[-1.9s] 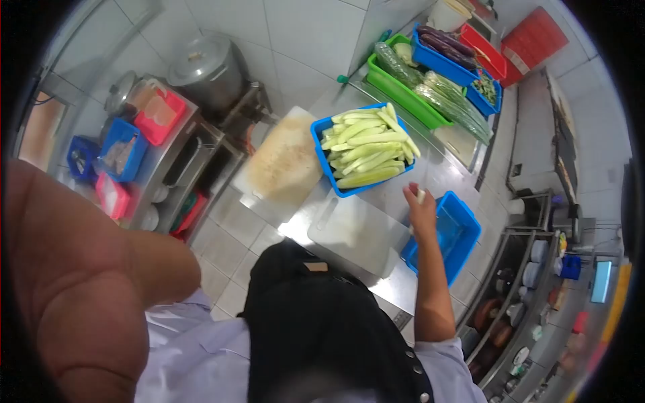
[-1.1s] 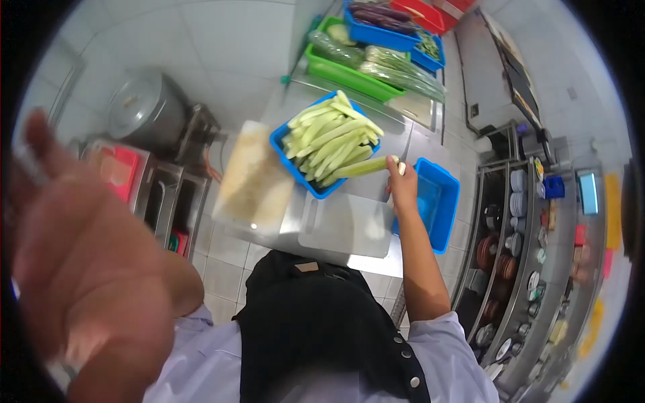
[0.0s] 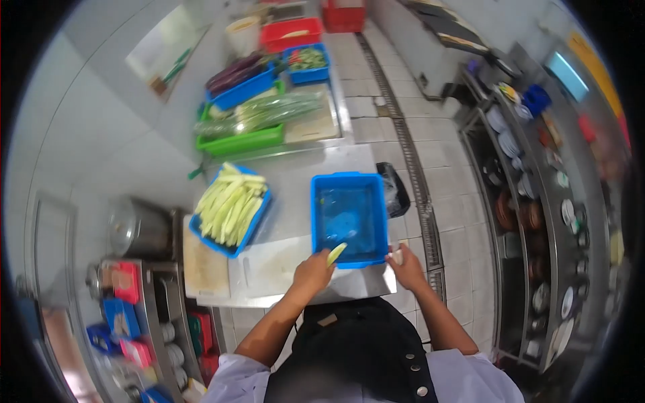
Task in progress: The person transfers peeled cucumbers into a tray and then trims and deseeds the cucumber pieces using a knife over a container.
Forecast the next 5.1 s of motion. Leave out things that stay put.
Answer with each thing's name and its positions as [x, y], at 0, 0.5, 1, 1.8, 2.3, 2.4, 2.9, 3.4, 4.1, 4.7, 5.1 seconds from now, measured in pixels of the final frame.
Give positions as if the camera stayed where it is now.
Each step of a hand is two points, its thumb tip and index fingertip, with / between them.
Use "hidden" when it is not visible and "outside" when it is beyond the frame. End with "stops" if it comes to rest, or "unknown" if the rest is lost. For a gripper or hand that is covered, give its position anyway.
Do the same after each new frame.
peeled cucumber half: [335, 254] [302, 230] [410, 222] [457, 111] [431, 88] [425, 78] [378, 36] [356, 18] [322, 10] outside outside
white-handled knife: [397, 252] [411, 245] [496, 224] [485, 158] [480, 137] [466, 109] [436, 63] [389, 30] outside outside outside
blue plastic tray: [349, 219] [334, 223] [334, 223] [334, 223] [334, 223] [334, 223] [334, 223] [334, 223] hidden hidden hidden
left hand: [334, 266]/[327, 257] [320, 240]/[307, 233] [442, 225]/[433, 217] [470, 101]/[464, 99] [445, 69]/[441, 73] [440, 60]/[435, 63] [383, 24]/[380, 28] [358, 8]/[358, 11] outside outside/[344, 0] outside
right hand: [387, 256]/[398, 249] [411, 259]/[411, 251] [498, 231]/[495, 231] [502, 208]/[502, 213] [477, 137]/[479, 144] [465, 113]/[468, 115] [433, 64]/[436, 68] [400, 39]/[402, 43] outside [312, 29]/[311, 32] [305, 35]/[304, 36]

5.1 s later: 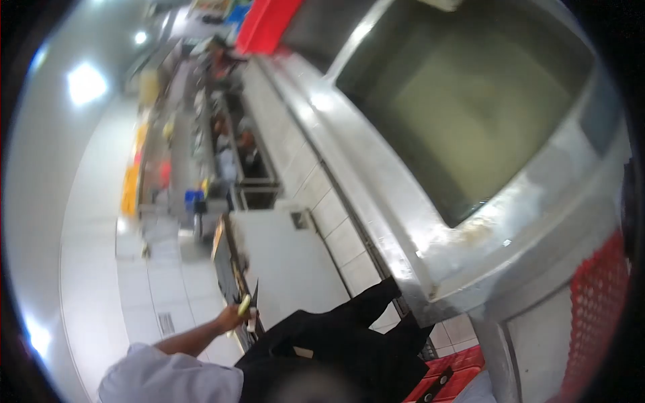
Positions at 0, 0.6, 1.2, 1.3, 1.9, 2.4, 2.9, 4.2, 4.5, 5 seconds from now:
peeled cucumber half: [244, 305] [243, 334] [268, 335] [267, 329] [265, 323] [279, 322] [286, 265] [236, 144] [235, 130] [231, 105]
white-handled knife: [253, 305] [252, 327] [275, 330] [275, 323] [272, 322] [286, 317] [289, 261] [236, 138] [236, 125] [232, 103]
green plastic tray: hidden hidden hidden hidden [530, 331] [494, 366] [422, 358] [231, 92] [221, 82] [215, 67]
left hand: [254, 315]/[248, 322] [253, 340]/[250, 344] [275, 342]/[271, 343] [274, 335]/[272, 336] [272, 328]/[267, 331] [285, 326]/[284, 328] [288, 267]/[292, 267] [236, 140]/[239, 145] [237, 126]/[238, 131] [243, 127]/[245, 131]
right hand: [527, 301]/[532, 303] [551, 281]/[555, 282] [566, 322]/[567, 302] [563, 331]/[565, 311] [540, 378]/[553, 352] outside/[498, 392] [426, 360]/[446, 367] [233, 101]/[235, 99] [225, 87]/[224, 88] [218, 68]/[217, 70]

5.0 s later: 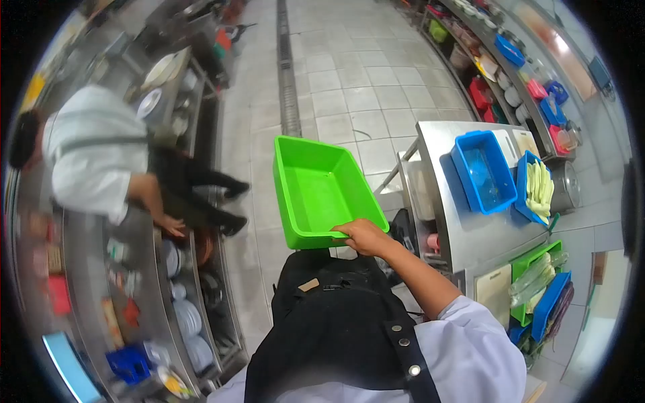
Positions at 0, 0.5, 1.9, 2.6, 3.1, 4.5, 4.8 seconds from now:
peeled cucumber half: [252, 255] [246, 158] [484, 55] [529, 69] [545, 99] [543, 132] [543, 141]
white-handled knife: [256, 249] [249, 155] [484, 59] [531, 72] [545, 102] [543, 135] [543, 144]
green plastic tray: [324, 193] [365, 74] [506, 78] [531, 107] [540, 132] [538, 162] [543, 164]
blue plastic tray: [533, 189] [533, 189] [533, 189] [531, 194] [528, 197] [536, 184] [539, 162]
pile of peeled cucumbers: [539, 188] [539, 188] [539, 188] [537, 193] [535, 196] [543, 185] [547, 163]
left hand: [278, 340]/[272, 341] [251, 163]/[250, 167] [485, 65]/[482, 62] [526, 78]/[526, 73] [540, 107]/[541, 102] [539, 137]/[539, 135] [539, 145]/[538, 141]
right hand: [343, 240]/[333, 232] [358, 108]/[356, 99] [488, 58]/[494, 56] [519, 179]/[518, 195] [515, 181]/[513, 201] [522, 163]/[521, 183] [532, 149]/[532, 170]

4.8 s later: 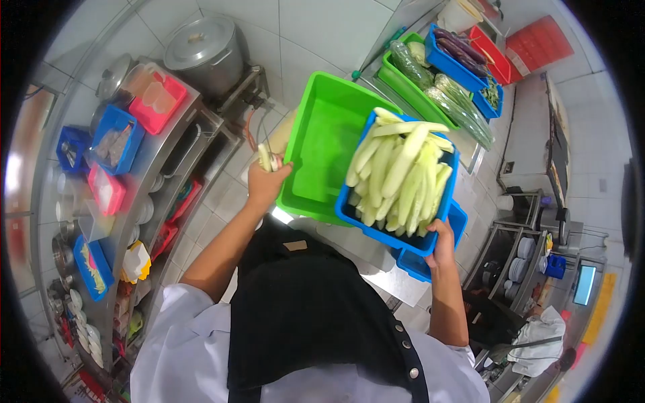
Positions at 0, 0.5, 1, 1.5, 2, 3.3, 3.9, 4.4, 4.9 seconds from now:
peeled cucumber half: [265, 158] [277, 177] [285, 172] [286, 171] [292, 171] [306, 174] [305, 175] [276, 168] [332, 249]
white-handled knife: [272, 154] [283, 169] [292, 165] [293, 166] [298, 176] [311, 179] [312, 180] [283, 169] [339, 242]
green plastic tray: [335, 149] [344, 154] [343, 153] [340, 156] [337, 154] [341, 153] [343, 154] [360, 163] [394, 192]
blue plastic tray: [397, 184] [379, 169] [375, 163] [386, 163] [374, 158] [359, 150] [420, 157] [476, 240] [513, 310]
pile of peeled cucumbers: [399, 173] [356, 162] [344, 159] [357, 163] [351, 157] [343, 161] [342, 157] [356, 164] [389, 194]
left hand: [289, 165]/[280, 168] [299, 179]/[290, 183] [306, 182]/[295, 182] [307, 181]/[294, 184] [307, 178]/[296, 179] [317, 184]/[310, 186] [318, 186]/[314, 186] [305, 177]/[297, 182] [364, 240]/[352, 245]
right hand: [428, 225]/[427, 199] [406, 189]/[415, 153] [383, 187]/[407, 153] [413, 180]/[424, 145] [381, 185]/[416, 150] [375, 194]/[393, 151] [431, 209]/[470, 186] [467, 285]/[472, 274] [483, 336]/[505, 341]

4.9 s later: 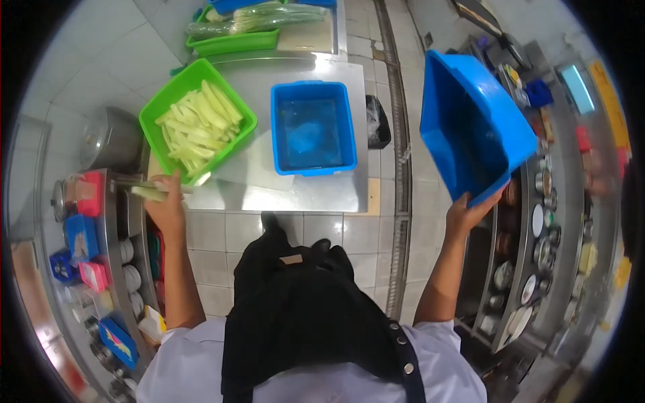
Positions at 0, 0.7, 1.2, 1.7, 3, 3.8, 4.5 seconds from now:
peeled cucumber half: [148, 193] [282, 175] [300, 191] [328, 187] [302, 172] [291, 181] [271, 197]
white-handled knife: [149, 185] [285, 159] [301, 183] [328, 182] [308, 156] [374, 104] [318, 85]
blue plastic tray: [474, 129] [404, 71] [323, 69] [297, 69] stops
blue plastic tray: [312, 127] [312, 125] [311, 129] [334, 134] [330, 135] [334, 144] [313, 162]
left hand: [176, 172]/[171, 182] [299, 174]/[289, 177] [317, 172]/[299, 182] [344, 176]/[339, 182] [323, 170]/[324, 172] [307, 181]/[288, 186] [278, 192]/[266, 199]
right hand: [468, 192]/[504, 180] [434, 88]/[437, 83] [341, 41]/[338, 39] [309, 45]/[301, 33] [321, 189]/[309, 172] [374, 115]/[379, 110] [335, 87]/[335, 79]

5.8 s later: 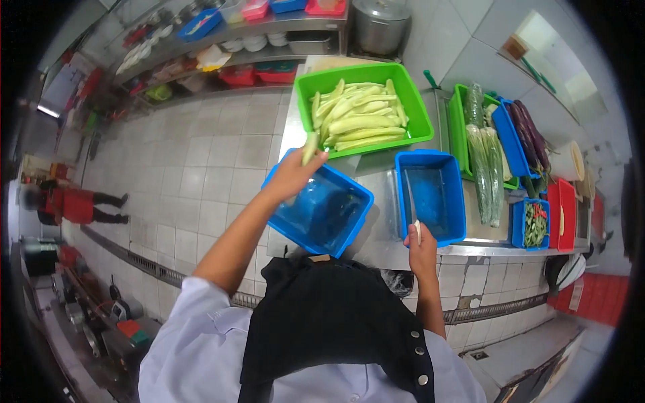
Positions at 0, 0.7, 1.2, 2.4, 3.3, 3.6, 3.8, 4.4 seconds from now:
peeled cucumber half: [309, 149] [304, 218] [296, 232] [306, 236] [308, 230] [307, 231] [306, 231] [303, 226]
white-handled knife: [415, 217] [327, 218] [348, 212] [352, 215] [345, 221] [346, 223] [345, 229] [342, 239]
green plastic tray: [363, 109] [343, 118] stops
pile of peeled cucumbers: [360, 115] [340, 123] stops
left hand: [328, 166]/[322, 160] [283, 196]/[305, 194] [279, 196]/[307, 190] [300, 200]/[326, 208] [301, 194]/[321, 205] [299, 194]/[323, 207] [297, 194]/[320, 205] [291, 190]/[314, 200]
right hand: [406, 226]/[410, 234] [316, 246]/[322, 239] [361, 222]/[355, 209] [373, 232]/[356, 209] [365, 239]/[352, 215] [367, 242]/[353, 220] [368, 247]/[352, 225] [365, 258]/[349, 236]

